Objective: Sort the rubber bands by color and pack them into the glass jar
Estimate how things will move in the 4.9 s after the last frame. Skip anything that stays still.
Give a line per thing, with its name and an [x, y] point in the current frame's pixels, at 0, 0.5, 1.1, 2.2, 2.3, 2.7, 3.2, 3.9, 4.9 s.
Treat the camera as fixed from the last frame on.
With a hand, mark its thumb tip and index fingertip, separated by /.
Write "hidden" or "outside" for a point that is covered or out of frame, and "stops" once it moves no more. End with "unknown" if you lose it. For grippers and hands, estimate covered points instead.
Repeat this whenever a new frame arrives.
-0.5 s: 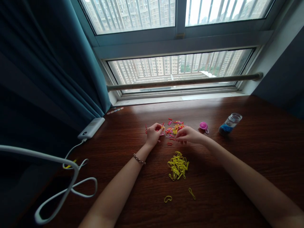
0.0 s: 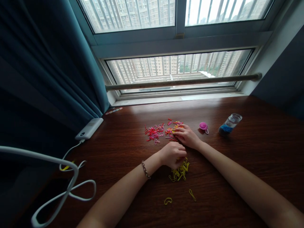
left hand: [184, 160]/[183, 161] [185, 160]/[183, 161] [172, 136]/[172, 135] [163, 129]/[164, 129] [163, 128]/[163, 129] [163, 128]/[163, 126] [170, 132]/[171, 133] [173, 135]/[174, 136] [173, 134]/[172, 134]
right hand: [177, 137]/[173, 135] [179, 132]/[175, 131] [180, 132]/[178, 133] [181, 127]/[180, 126] [181, 127]/[181, 126] [180, 141]/[178, 141] [179, 131]/[178, 130] [181, 128]/[179, 128] [181, 148]/[186, 149]

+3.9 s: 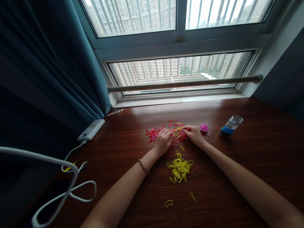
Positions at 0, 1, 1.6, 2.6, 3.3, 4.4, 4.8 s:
left hand: [174, 136]/[175, 138] [173, 136]/[173, 135] [181, 149]/[183, 150] [177, 140]/[178, 133] [175, 138]/[176, 131] [165, 127]/[164, 128] [162, 127]/[162, 127]
right hand: [182, 130]/[180, 130] [182, 150]/[186, 150] [182, 131]/[178, 128] [182, 131]/[178, 131] [184, 129]/[180, 128] [184, 128]/[182, 127] [182, 131]/[180, 128]

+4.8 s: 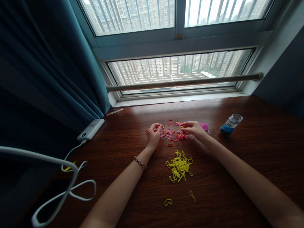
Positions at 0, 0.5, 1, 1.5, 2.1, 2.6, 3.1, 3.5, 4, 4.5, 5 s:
left hand: [161, 126]/[162, 126] [163, 128]/[165, 130] [174, 135]/[173, 139] [168, 133]/[168, 133] [167, 133]/[167, 132] [166, 130]/[165, 131] [163, 130]/[165, 130] [167, 134]/[169, 135] [182, 158]/[189, 157] [171, 133]/[173, 132] [168, 132]/[169, 132]
right hand: [181, 130]/[180, 127] [183, 136]/[180, 139] [182, 131]/[181, 130] [182, 130]/[181, 130] [182, 129]/[181, 128] [183, 126]/[184, 131] [179, 137]/[178, 136] [182, 127]/[180, 127] [180, 127]/[176, 126] [178, 131]/[174, 133] [180, 129]/[177, 131]

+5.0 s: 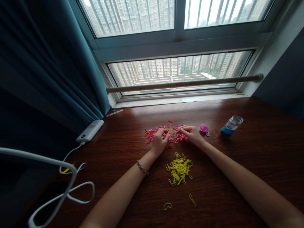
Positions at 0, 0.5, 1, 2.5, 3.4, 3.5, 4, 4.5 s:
left hand: [168, 133]/[169, 133] [169, 134]/[170, 131] [182, 151]/[185, 153] [175, 139]/[178, 134] [166, 131]/[166, 131] [166, 130]/[166, 130] [164, 130]/[166, 138] [165, 130]/[165, 132]
right hand: [179, 130]/[176, 133] [186, 127]/[184, 126] [186, 127]/[184, 126] [181, 133]/[176, 133] [184, 128]/[183, 127] [184, 129]/[182, 129] [181, 134]/[181, 134] [181, 134]/[179, 133]

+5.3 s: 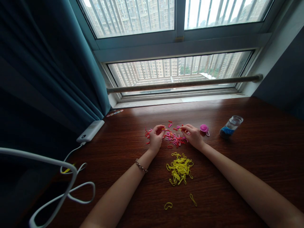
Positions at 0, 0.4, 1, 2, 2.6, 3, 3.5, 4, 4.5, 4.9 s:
left hand: [166, 130]/[165, 127] [167, 129]/[166, 128] [158, 126]/[161, 131] [186, 154]/[183, 155] [172, 136]/[174, 134] [170, 134]/[171, 134] [169, 132]/[169, 133] [182, 149]/[180, 150] [171, 135]/[171, 136] [171, 144]/[171, 144]
right hand: [183, 131]/[180, 130] [183, 131]/[179, 130] [182, 131]/[179, 131] [185, 131]/[186, 131] [183, 128]/[182, 127] [183, 128]/[183, 128] [181, 137]/[181, 138] [185, 141]/[189, 142] [179, 135]/[178, 132] [177, 137]/[174, 137]

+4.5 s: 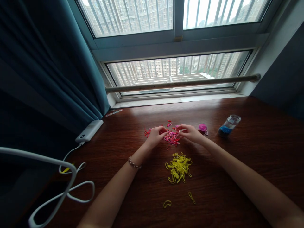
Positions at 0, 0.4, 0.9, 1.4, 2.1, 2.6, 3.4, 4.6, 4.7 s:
left hand: [170, 135]/[170, 135] [170, 143]/[170, 143] [166, 143]/[161, 128] [160, 133]/[158, 125] [160, 128]/[160, 127] [151, 139]/[150, 134] [163, 134]/[165, 131] [155, 129]/[157, 125] [158, 136]/[159, 131]
right hand: [178, 134]/[176, 131] [176, 136]/[173, 136] [172, 141]/[169, 132] [180, 131]/[177, 131] [178, 134]/[176, 135] [181, 129]/[179, 128] [180, 134]/[176, 134] [182, 133]/[177, 133] [181, 145]/[177, 142]

